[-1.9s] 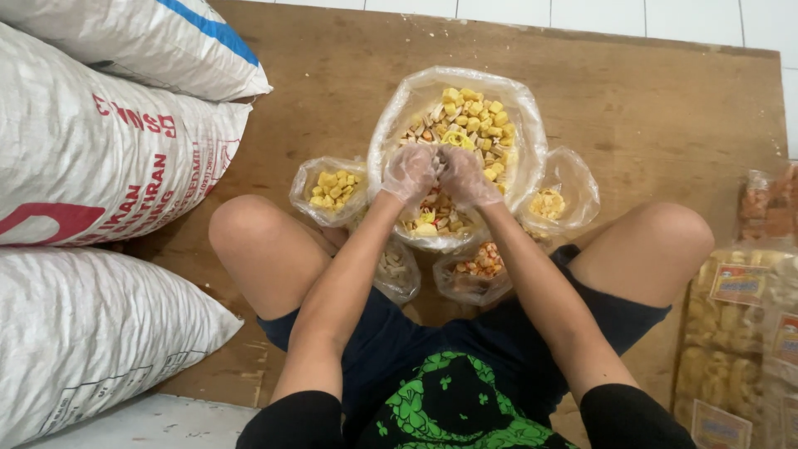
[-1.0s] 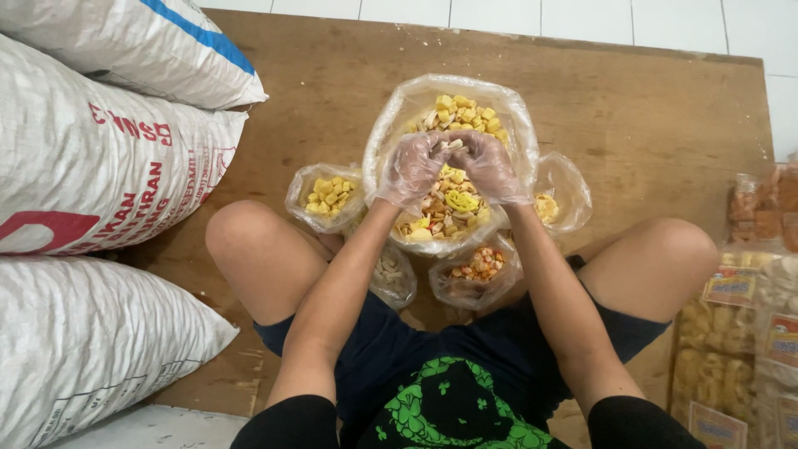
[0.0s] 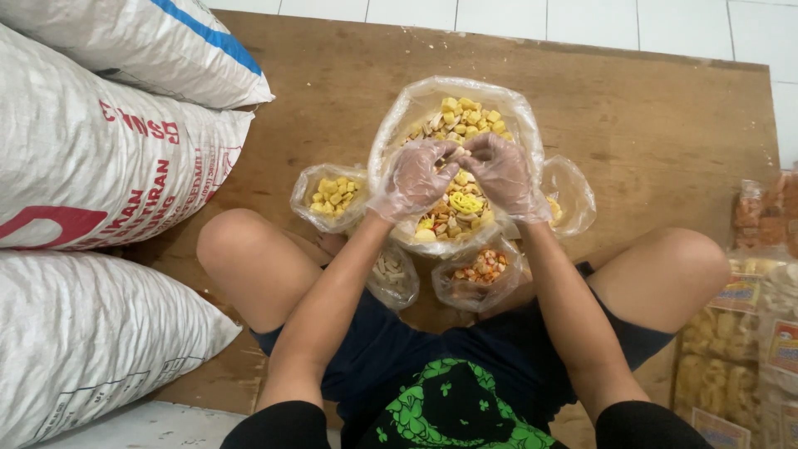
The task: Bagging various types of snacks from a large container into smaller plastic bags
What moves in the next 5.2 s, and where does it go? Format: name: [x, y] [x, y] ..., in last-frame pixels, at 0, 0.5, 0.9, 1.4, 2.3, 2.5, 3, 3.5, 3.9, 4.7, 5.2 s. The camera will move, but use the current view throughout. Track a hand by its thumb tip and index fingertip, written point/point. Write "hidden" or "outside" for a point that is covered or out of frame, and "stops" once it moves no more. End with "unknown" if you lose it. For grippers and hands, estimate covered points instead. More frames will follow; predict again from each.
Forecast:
handful of white snack pieces: [456, 155] [438, 187] [399, 224] [375, 253] hidden hidden hidden hidden hidden hidden hidden
left hand: [458, 165]/[461, 158] [441, 186]/[439, 183] [402, 228]/[398, 220] [374, 260]/[368, 254] [393, 207]/[392, 207] [416, 178]/[418, 183] [419, 173]/[418, 181] [412, 175]/[412, 182] [413, 176]/[411, 179] [446, 155]/[445, 152] [449, 147]/[455, 136]
right hand: [455, 159]/[463, 147] [434, 195]/[440, 184] [402, 241]/[399, 227] [380, 262]/[376, 251] [402, 210]/[397, 204] [414, 191]/[416, 187] [422, 191]/[425, 191] [435, 192]/[444, 192] [437, 191]/[440, 189] [459, 158]/[462, 155] [456, 153]/[453, 136]

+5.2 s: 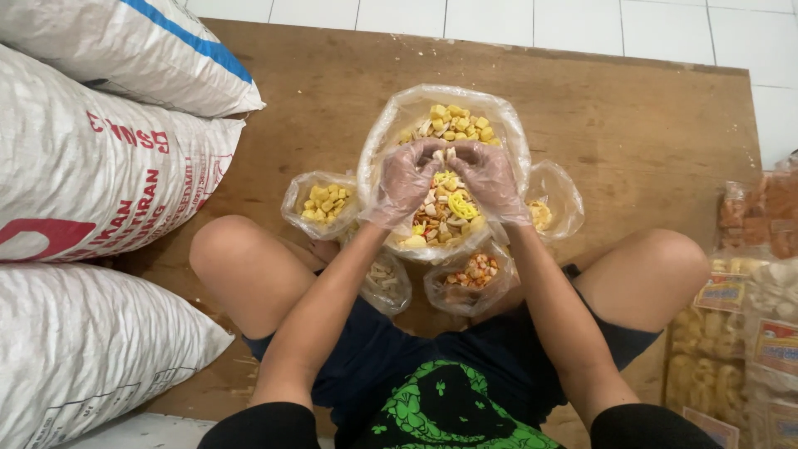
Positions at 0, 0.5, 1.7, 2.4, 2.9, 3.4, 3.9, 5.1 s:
handful of white snack pieces: [444, 155] [427, 170] [355, 247] [355, 253] hidden hidden hidden hidden
left hand: [440, 156]/[447, 146] [430, 175]/[429, 167] [359, 257]/[350, 244] [359, 267]/[353, 249] [398, 212]/[394, 207] [409, 171]/[415, 174] [426, 184]/[425, 188] [436, 192]/[445, 178]
right hand: [447, 162]/[445, 145] [422, 183]/[424, 167] [351, 258]/[350, 239] [362, 270]/[361, 253] [412, 202]/[415, 194] [478, 175]/[470, 169] [461, 176]/[458, 174] [459, 177]/[464, 183]

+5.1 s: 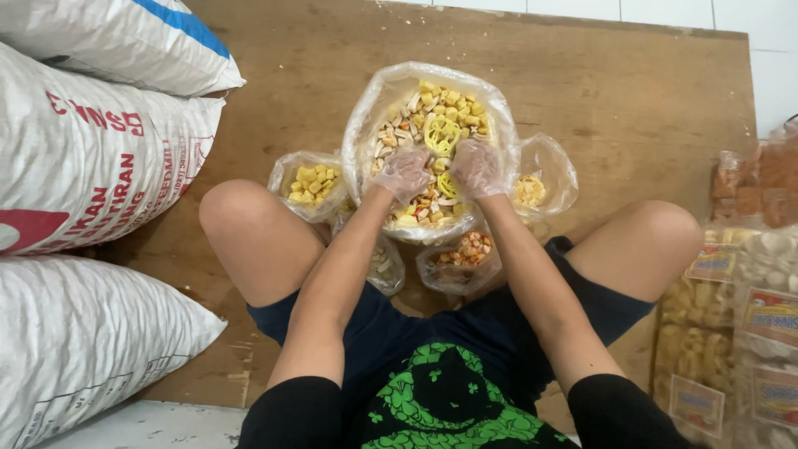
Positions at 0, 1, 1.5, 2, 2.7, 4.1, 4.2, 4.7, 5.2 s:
handful of white snack pieces: hidden hidden [441, 160] [440, 164] [446, 136] [416, 139] [409, 147] [368, 204] [357, 243]
left hand: [426, 173]/[435, 158] [434, 180]/[433, 168] [432, 179]/[429, 175] [431, 182]/[429, 184] [449, 163]/[452, 153] [423, 141]/[421, 143] [409, 155]/[411, 152] [362, 210]/[359, 207] [348, 244]/[341, 242]
right hand: [449, 156]/[454, 162] [450, 166]/[457, 146] [438, 169]/[441, 157] [446, 176]/[443, 169] [433, 149]/[438, 157] [422, 143]/[421, 134] [413, 153]/[414, 139] [379, 208]/[381, 196] [362, 254]/[363, 241]

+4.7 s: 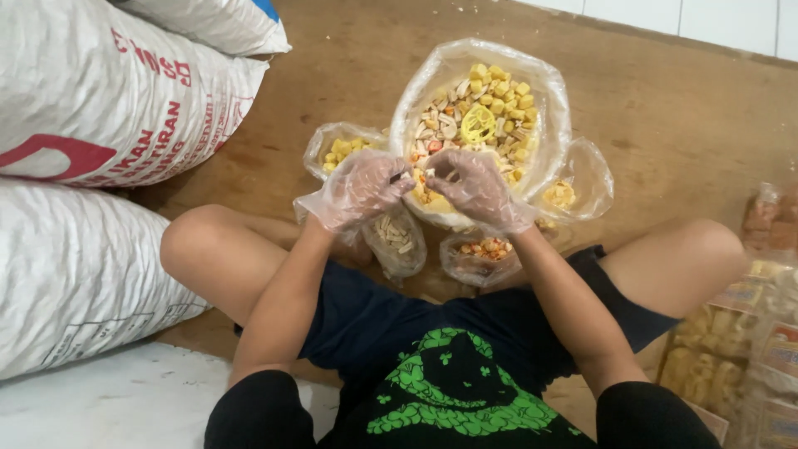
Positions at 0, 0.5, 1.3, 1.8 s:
handful of white snack pieces: [415, 175] [396, 213] hidden hidden
left hand: [408, 180]/[405, 177] [387, 213]/[379, 210] [391, 223]/[375, 218] [408, 141]/[429, 150]
right hand: [425, 181]/[429, 169] [401, 224]/[403, 211] [397, 226]/[396, 211] [462, 137]/[457, 138]

